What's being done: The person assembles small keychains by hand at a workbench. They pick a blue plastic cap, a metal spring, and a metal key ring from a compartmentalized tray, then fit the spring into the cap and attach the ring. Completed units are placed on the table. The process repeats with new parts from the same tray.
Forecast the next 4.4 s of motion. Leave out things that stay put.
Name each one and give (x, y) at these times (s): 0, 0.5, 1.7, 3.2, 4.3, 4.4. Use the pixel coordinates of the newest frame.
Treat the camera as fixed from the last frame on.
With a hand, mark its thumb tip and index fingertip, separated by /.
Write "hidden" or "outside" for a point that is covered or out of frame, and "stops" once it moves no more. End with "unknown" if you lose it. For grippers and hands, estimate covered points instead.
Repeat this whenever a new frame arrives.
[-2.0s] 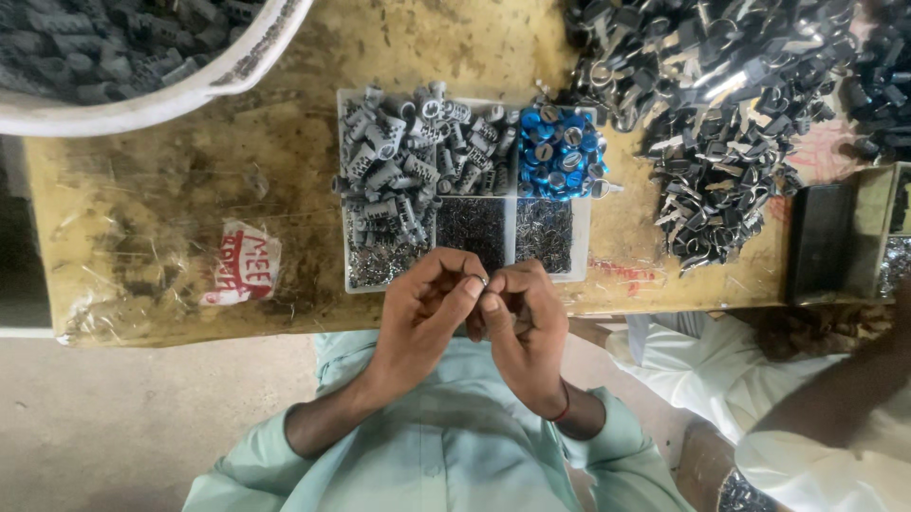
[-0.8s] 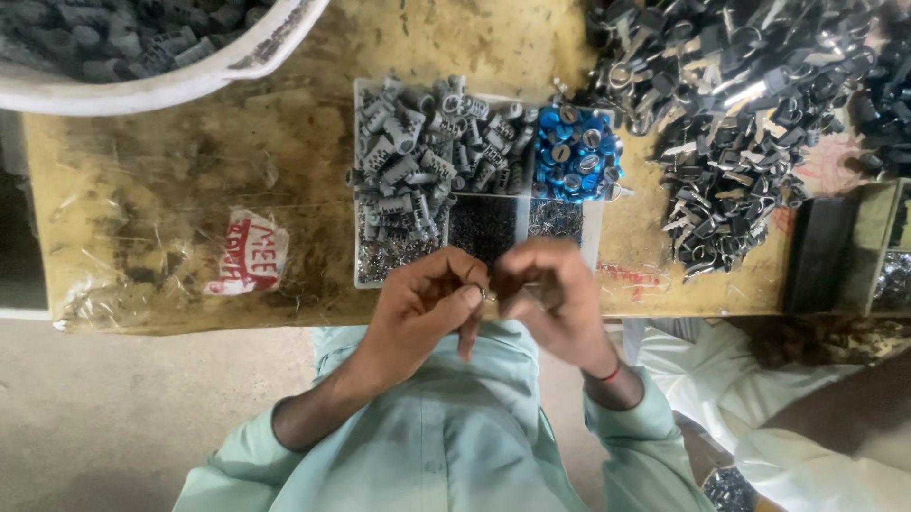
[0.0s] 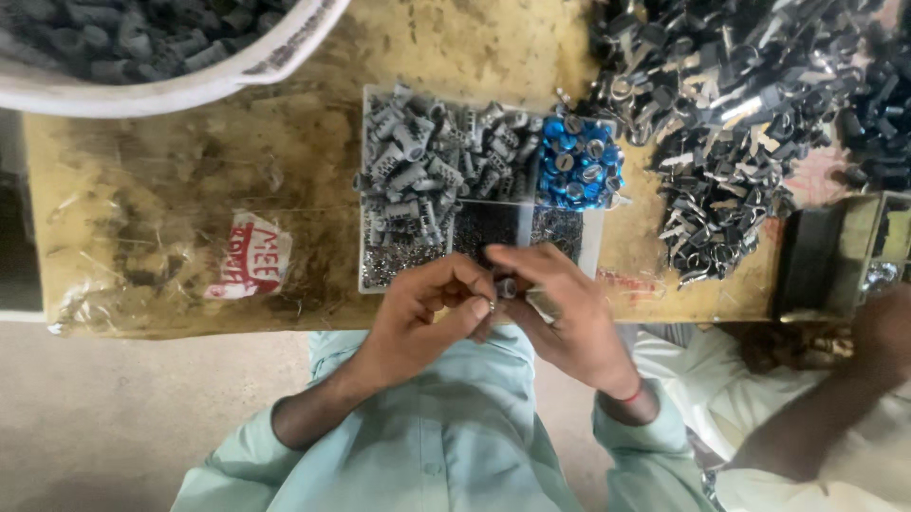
gray slotted lock barrel: (505, 287) (487, 295) (488, 307) hidden (495, 305) (494, 306)
tiny metal shutter piece: (491, 303) (474, 290) hidden hidden hidden hidden
left hand: (482, 302)/(485, 301) (470, 294)/(460, 293) (483, 310)/(489, 296) (492, 342)/(509, 315) (495, 311)/(505, 284) (494, 314)/(504, 285)
right hand: (508, 302)/(502, 259) (498, 297)/(502, 279) (588, 172)/(607, 168) (510, 320)/(524, 301) (553, 304)/(589, 300) (552, 297)/(592, 297)

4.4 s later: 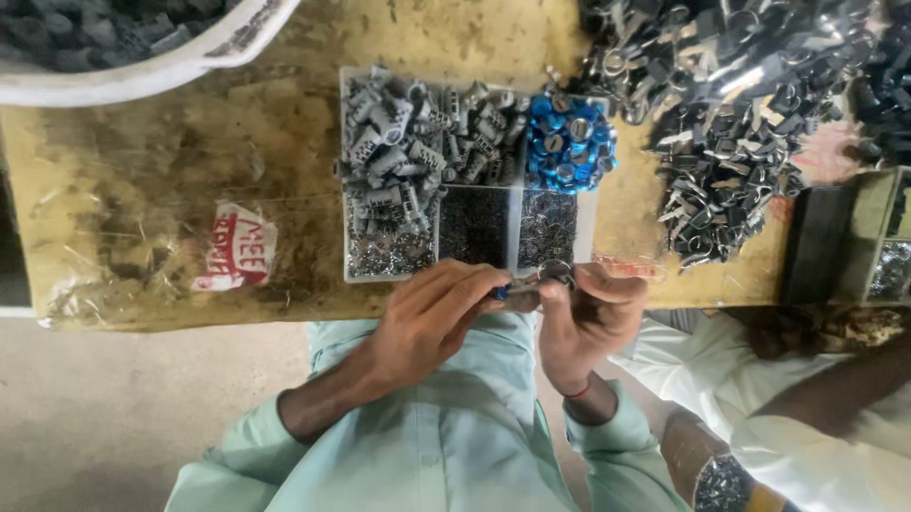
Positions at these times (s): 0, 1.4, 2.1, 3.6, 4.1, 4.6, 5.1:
gray slotted lock barrel: (488, 293) outside hidden hidden hidden hidden hidden
blue round cap: (500, 293) outside hidden hidden hidden hidden hidden
black-headed keys on a ring: (548, 277) outside hidden hidden hidden hidden hidden
tiny metal shutter piece: hidden hidden (476, 271) (478, 300) (485, 287) (496, 286) (507, 299)
left hand: (489, 301)/(497, 271) (417, 260)/(406, 257) (463, 275)/(469, 262) (469, 304)/(474, 292) (477, 295)/(477, 284) (483, 288)/(492, 284) (488, 303)/(497, 295)
right hand: (550, 283)/(590, 282) (475, 251)/(484, 243) (493, 274)/(493, 271) (560, 245)/(556, 233) (555, 284)/(567, 280) (503, 298)/(514, 285) (509, 305)/(534, 293)

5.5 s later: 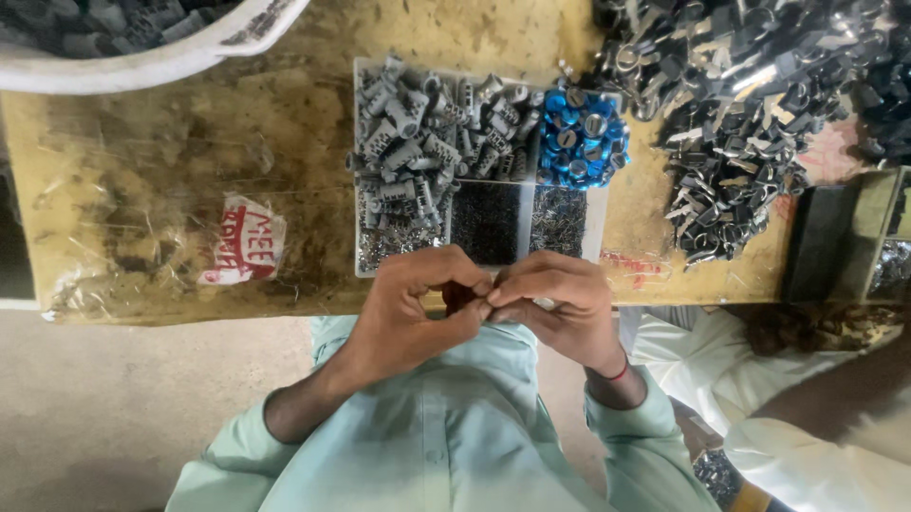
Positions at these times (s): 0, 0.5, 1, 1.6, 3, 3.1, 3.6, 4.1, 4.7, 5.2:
blue round cap: hidden hidden hidden hidden (537, 260) (539, 264) (515, 279) stops
tiny metal shutter piece: (488, 299) (486, 319) (474, 313) (475, 282) hidden hidden hidden hidden hidden hidden
left hand: (473, 310)/(482, 297) (476, 319)/(479, 315) (469, 311)/(474, 308) (468, 287)/(455, 290) (465, 307)/(497, 282) (464, 307)/(499, 283) (480, 317)/(498, 293) (480, 298)/(500, 274) (497, 284)/(513, 260) (496, 289)/(518, 264)
right hand: (497, 312)/(499, 292) (500, 103)/(513, 96) (495, 290)/(490, 246) (509, 281)/(488, 277) (550, 270)/(541, 246) (548, 272)/(543, 244) (522, 283)/(524, 276) (506, 291)/(517, 252) (551, 452)/(542, 445) (532, 466)/(502, 480)

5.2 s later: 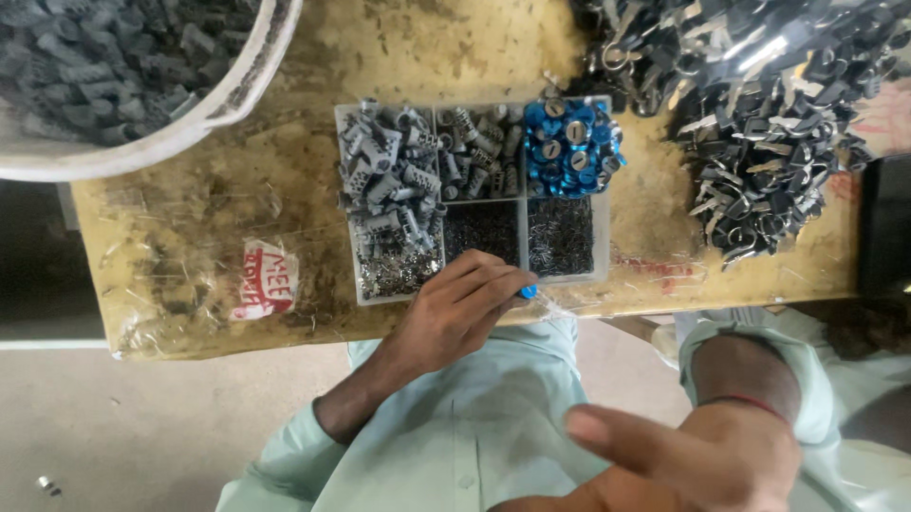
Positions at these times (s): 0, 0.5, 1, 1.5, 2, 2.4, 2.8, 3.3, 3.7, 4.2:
blue round cap: (528, 292) (528, 297) (532, 302) (534, 298) (514, 291) (516, 303) (645, 279) (629, 212) stops
black-headed keys on a ring: hidden hidden hidden hidden (755, 137) (549, 298) (664, 300) (630, 238) stops
left hand: (513, 303)/(530, 276) (519, 310)/(534, 282) (518, 315)/(540, 287) (525, 310)/(543, 282) (510, 299)/(523, 274) (502, 312)/(516, 284) (508, 335)/(499, 273) (405, 297)/(418, 270) (426, 302)/(413, 293) (429, 296)/(433, 280)
right hand: (536, 490)/(501, 504) (687, 325)/(687, 319) (733, 373)/(737, 365) (685, 62)/(698, 12) (783, 137)/(793, 115) (572, 311)/(561, 289) (641, 280)/(650, 230) (495, 267)/(491, 251) (487, 263)/(492, 248) (506, 255)/(508, 245)

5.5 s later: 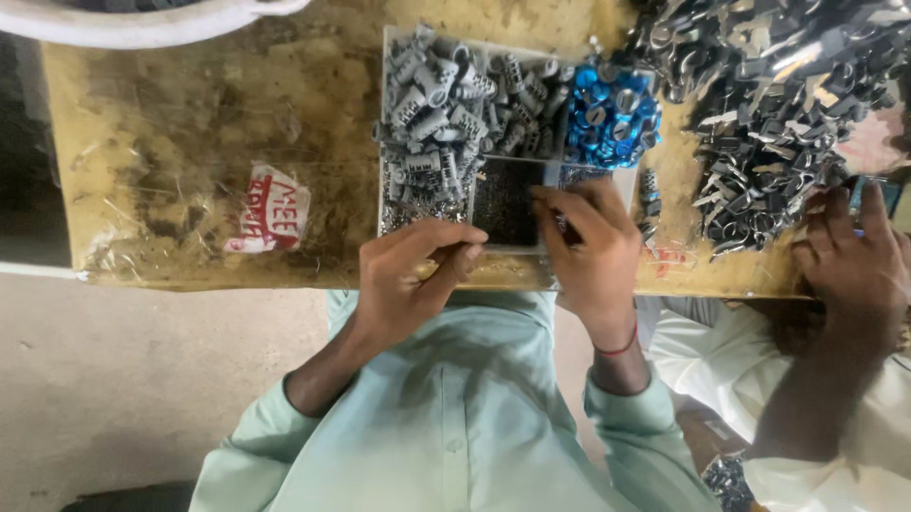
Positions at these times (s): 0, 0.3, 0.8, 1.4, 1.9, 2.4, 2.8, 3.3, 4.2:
tiny metal shutter piece: hidden hidden hidden hidden hidden (477, 209) (460, 219) (496, 237) (535, 251)
left hand: (473, 247)/(475, 231) (483, 242)/(487, 227) (493, 243)/(500, 228) (470, 250)/(478, 232) (455, 215)/(440, 178) (468, 211)/(466, 201) (453, 227)/(457, 207) (481, 241)/(492, 222) (523, 258)/(530, 234)
right hand: (543, 205)/(544, 186) (496, 181)/(501, 162) (507, 181)/(511, 155) (501, 185)/(514, 168) (484, 211)/(506, 180) (480, 219)/(499, 180) (507, 214)/(509, 196) (519, 215)/(525, 202) (547, 254)/(522, 249)

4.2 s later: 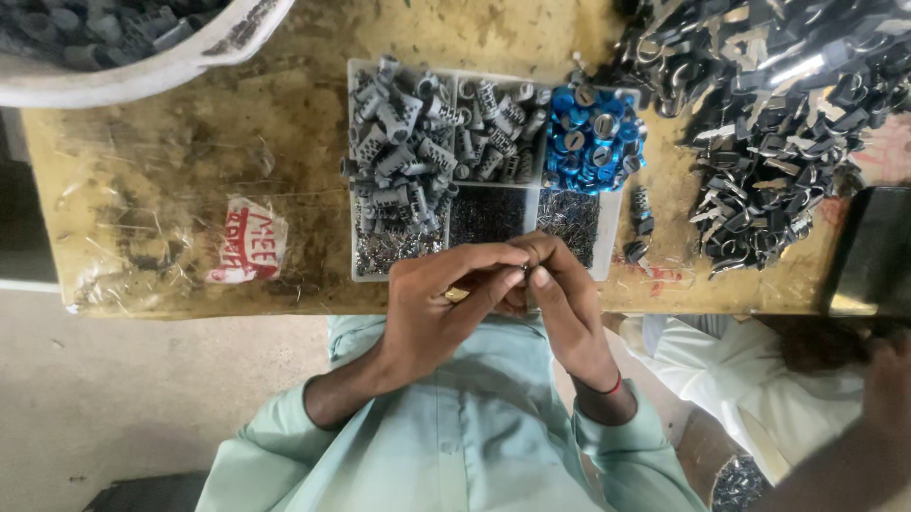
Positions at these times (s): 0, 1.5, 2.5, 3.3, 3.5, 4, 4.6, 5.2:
gray slotted lock barrel: hidden hidden hidden hidden hidden (523, 122) (508, 299) (505, 290)
tiny metal shutter piece: (525, 267) (495, 293) (513, 304) (490, 317) (486, 304) (484, 282) (495, 296) (494, 284)
left hand: (511, 276)/(518, 252) (489, 299)/(495, 283) (498, 304)/(505, 297) (482, 322)/(489, 310) (480, 309)/(487, 301) (477, 283)/(476, 282) (491, 304)/(481, 300) (485, 292)/(478, 290)
right hand: (539, 269)/(515, 262) (564, 261)/(564, 245) (514, 324)/(526, 307) (492, 332)/(502, 314) (508, 295)/(514, 268) (524, 142)/(546, 129) (514, 297)/(511, 276) (532, 288)/(512, 271)

